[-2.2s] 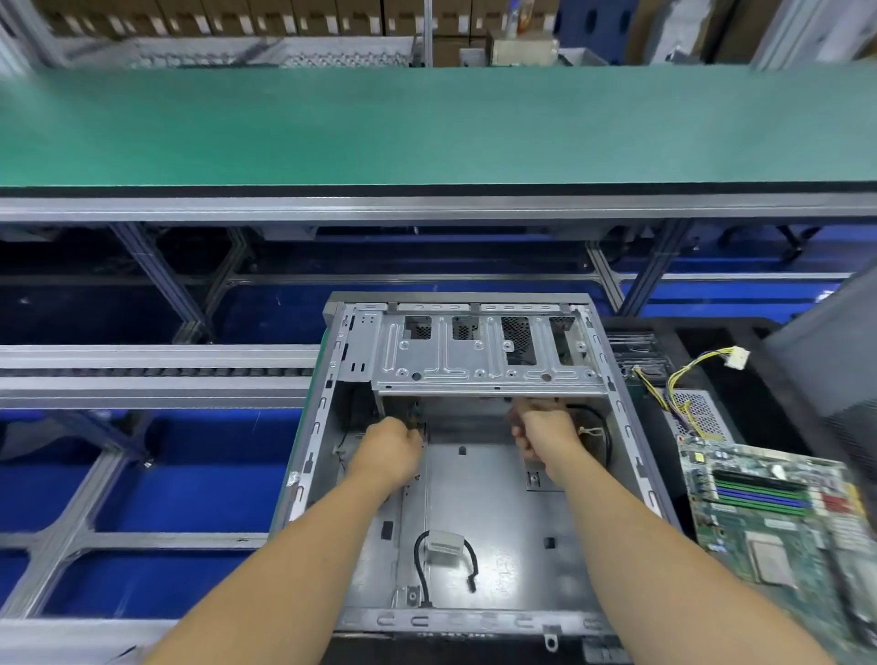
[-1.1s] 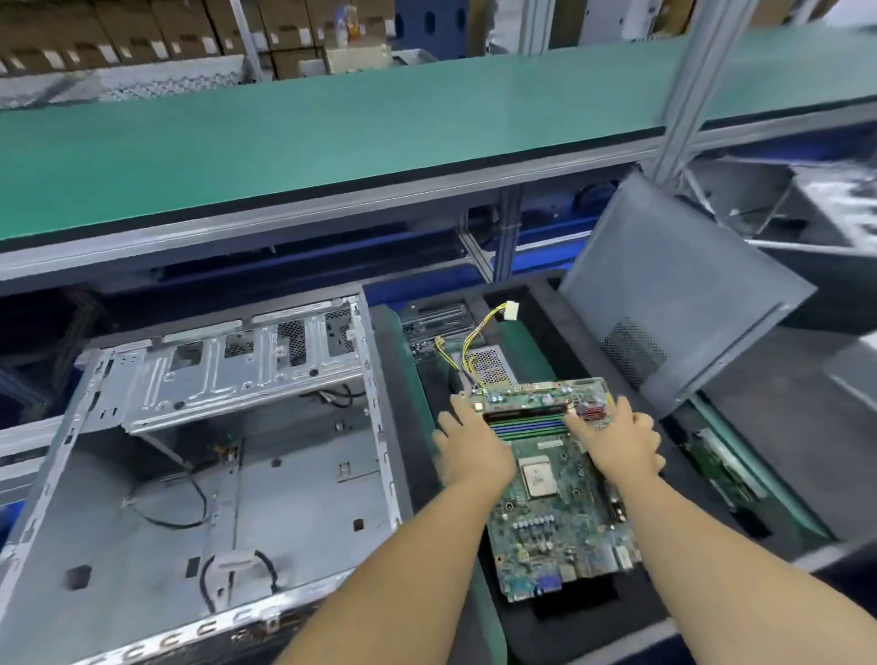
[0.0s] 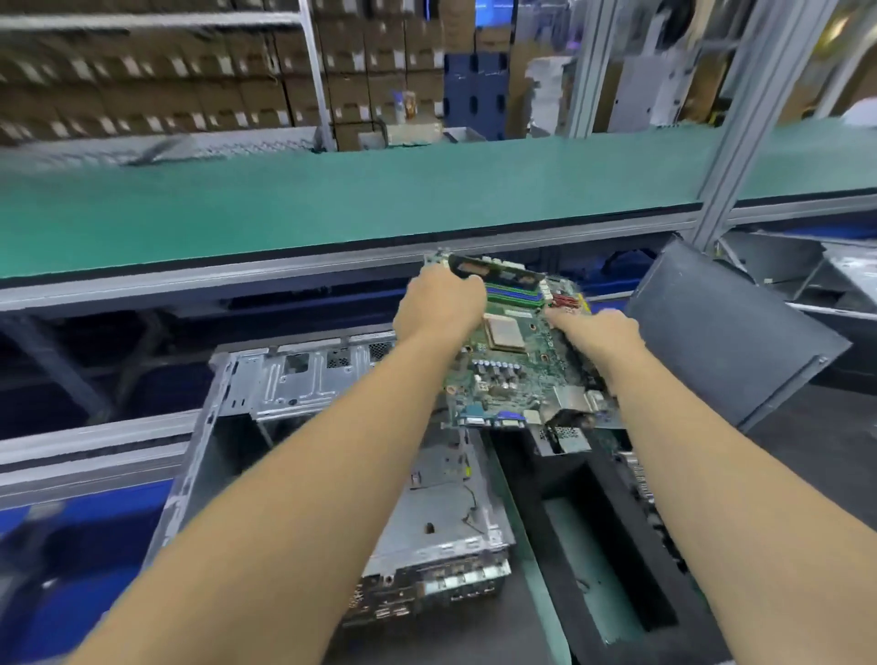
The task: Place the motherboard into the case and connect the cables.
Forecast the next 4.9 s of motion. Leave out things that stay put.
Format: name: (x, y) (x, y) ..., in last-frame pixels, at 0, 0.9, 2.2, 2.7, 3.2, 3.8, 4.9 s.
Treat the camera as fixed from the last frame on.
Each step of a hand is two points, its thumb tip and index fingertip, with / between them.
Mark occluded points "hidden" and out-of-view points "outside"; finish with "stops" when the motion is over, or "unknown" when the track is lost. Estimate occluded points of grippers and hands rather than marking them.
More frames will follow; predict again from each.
green motherboard: (518, 348) (355, 507) (365, 496) (371, 497) (368, 503) (346, 464) (372, 497)
long black cable with orange plug: (403, 412) (403, 412) (403, 412) (403, 412) (403, 412) (403, 412) (327, 463)
left hand: (463, 284)/(451, 295) (256, 464)/(248, 476) (297, 460)/(301, 450) (315, 459)/(302, 438) (293, 485)/(307, 466) (257, 479)/(258, 478) (307, 485)/(299, 502)
right hand: (545, 306)/(593, 323) (373, 454)/(426, 437) (392, 466)/(416, 477) (397, 466)/(426, 471) (337, 487)/(373, 481) (337, 511)/(345, 502) (381, 574)/(383, 557)

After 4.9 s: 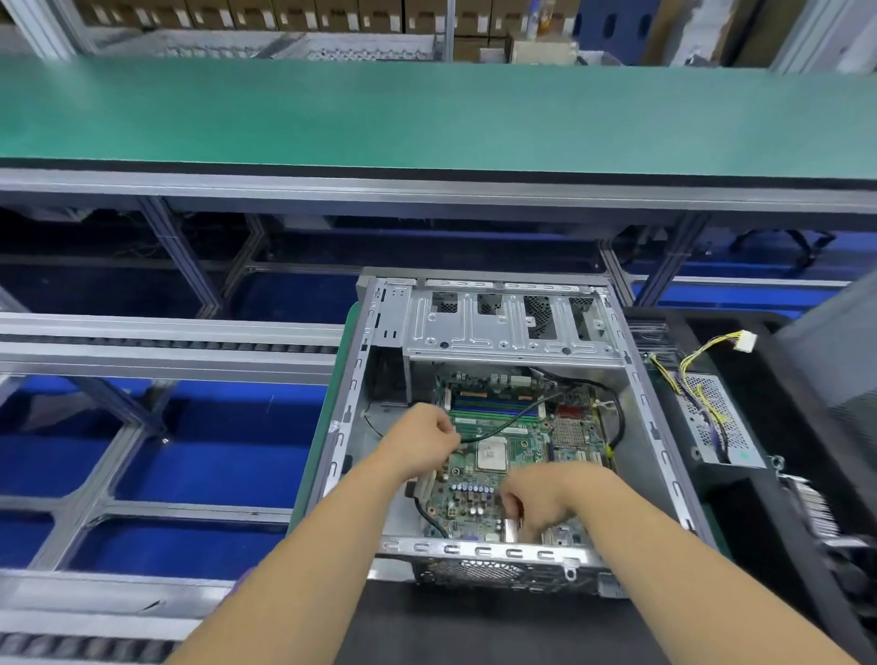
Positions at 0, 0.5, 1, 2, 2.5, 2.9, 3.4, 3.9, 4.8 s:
green motherboard: (510, 459) (513, 469) (509, 472) (513, 488) (513, 487) (509, 485) (513, 471) stops
short black cable with white label: (425, 510) (425, 510) (425, 510) (425, 510) (425, 510) (425, 510) (457, 428) (440, 436) (428, 462)
long black cable with orange plug: (504, 425) (506, 404) (506, 404) (506, 404) (506, 404) (506, 404) (514, 402) (508, 406) (494, 431)
left hand: (451, 434)/(444, 449) (468, 458)/(478, 415) (447, 444)/(445, 399) (450, 398)/(448, 409) (454, 405)/(458, 405) (451, 400)/(451, 410) (495, 435)/(494, 442) (451, 453)/(466, 470) (464, 449)/(461, 461)
right hand: (520, 544)/(521, 526) (524, 441)/(557, 416) (547, 447)/(565, 419) (535, 457)/(560, 434) (538, 441)/(569, 420) (540, 439)/(555, 433) (473, 519)/(490, 515) (472, 527)/(468, 519) (465, 539)/(470, 537)

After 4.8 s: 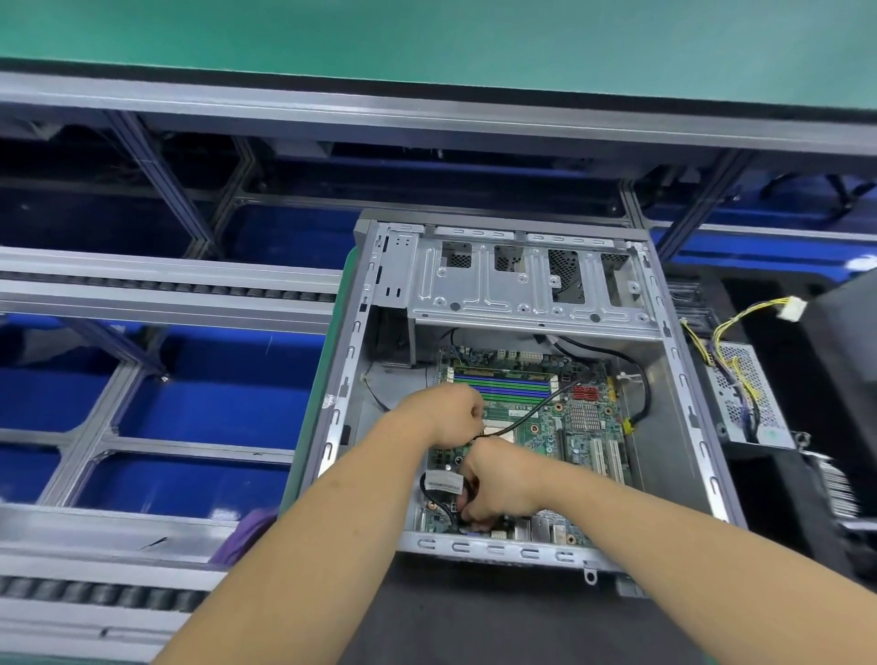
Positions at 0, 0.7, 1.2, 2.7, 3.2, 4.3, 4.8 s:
short black cable with white label: (443, 481) (442, 483) (439, 487) (453, 484) (452, 483) (440, 489) (462, 484)
left hand: (472, 418)/(469, 430) (473, 417)/(469, 428) (473, 416)/(469, 427) (478, 417)/(472, 428) (478, 418)/(474, 429) (475, 417)/(470, 428) (465, 379)/(472, 376)
right hand: (471, 513)/(476, 511) (471, 513)/(473, 509) (470, 514)/(472, 512) (471, 512)/(485, 505) (467, 510)/(485, 503) (466, 511)/(483, 504) (556, 399)/(565, 399)

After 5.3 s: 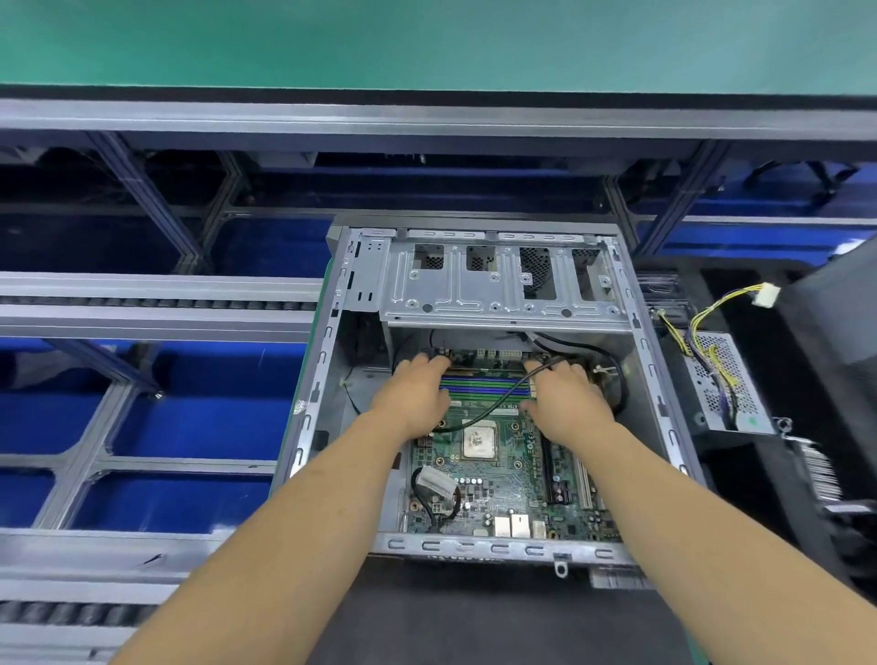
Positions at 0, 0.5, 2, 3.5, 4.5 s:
left hand: (442, 388)/(445, 360) (444, 376)/(452, 375) (478, 379)/(504, 371) (466, 376)/(480, 377) (471, 381)/(480, 381)
right hand: (524, 402)/(529, 367) (521, 388)/(536, 388) (495, 540)/(528, 522) (539, 402)/(540, 399) (570, 410)/(566, 397)

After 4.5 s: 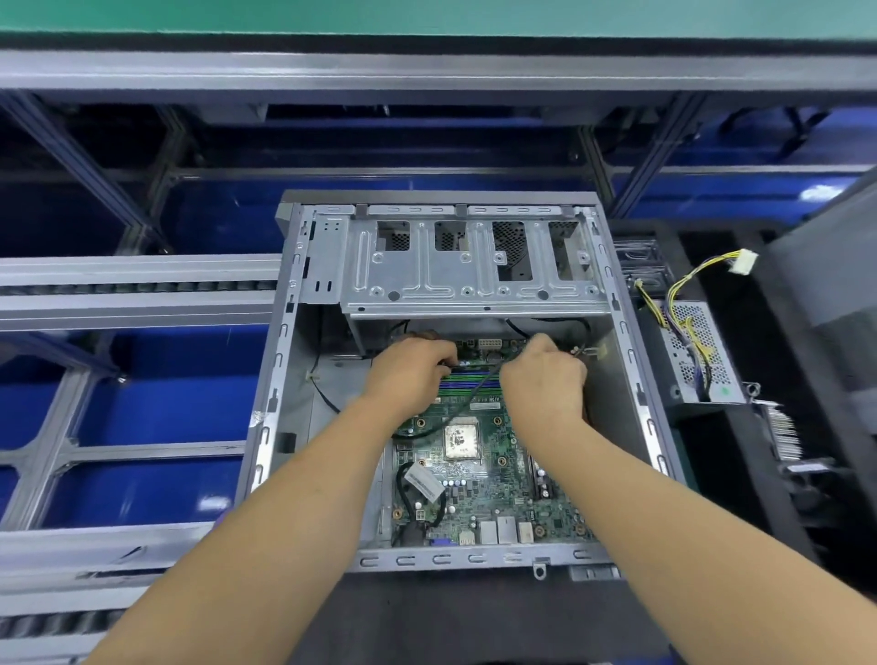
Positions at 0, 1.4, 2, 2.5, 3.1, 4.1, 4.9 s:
left hand: (446, 365)/(455, 364) (414, 368)/(417, 361) (417, 363)/(417, 373) (373, 354)/(376, 361) (384, 376)/(383, 384) (403, 373)/(385, 374) (403, 376)/(385, 378)
right hand: (548, 393)/(544, 377) (527, 381)/(503, 364) (528, 381)/(502, 366) (511, 364)/(507, 379) (502, 373)/(494, 380) (498, 370)/(485, 374) (500, 378)/(488, 383)

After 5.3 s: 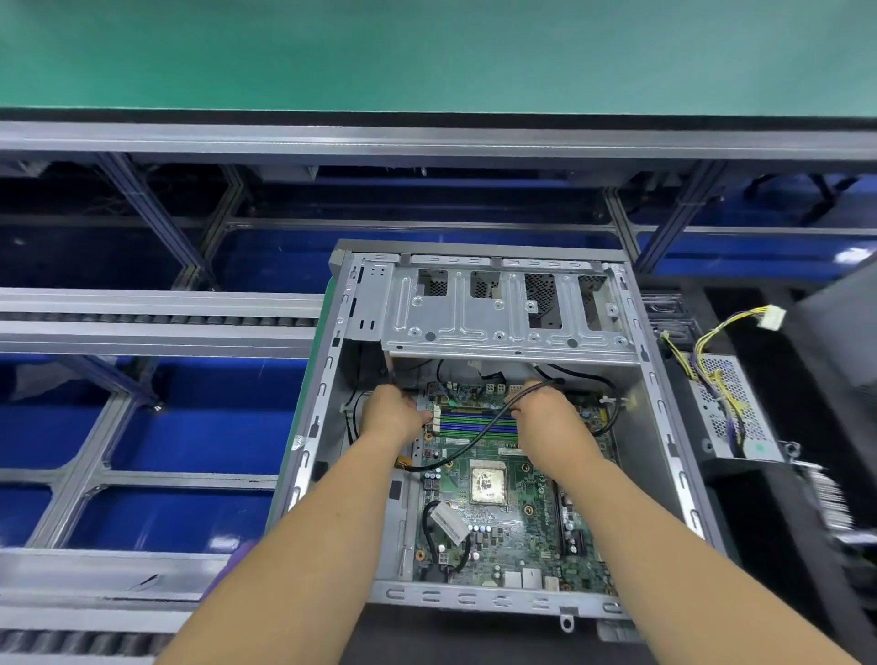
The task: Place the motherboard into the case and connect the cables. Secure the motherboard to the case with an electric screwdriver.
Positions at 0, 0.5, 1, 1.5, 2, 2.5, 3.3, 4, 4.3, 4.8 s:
left hand: (430, 413)/(413, 415) (409, 407)/(407, 418) (422, 419)/(422, 435) (404, 424)/(408, 430) (420, 418)/(418, 424) (431, 414)/(418, 423) (432, 416)/(417, 423) (420, 412)/(418, 421) (456, 369)/(450, 388) (20, 578)/(34, 603)
right hand: (526, 417)/(523, 431) (598, 393)/(596, 378) (622, 385)/(640, 337) (534, 398)/(527, 380) (495, 419)/(484, 418) (489, 417)/(477, 416) (494, 418)/(479, 416) (471, 401)/(480, 422) (487, 385)/(502, 417) (95, 637)/(89, 581)

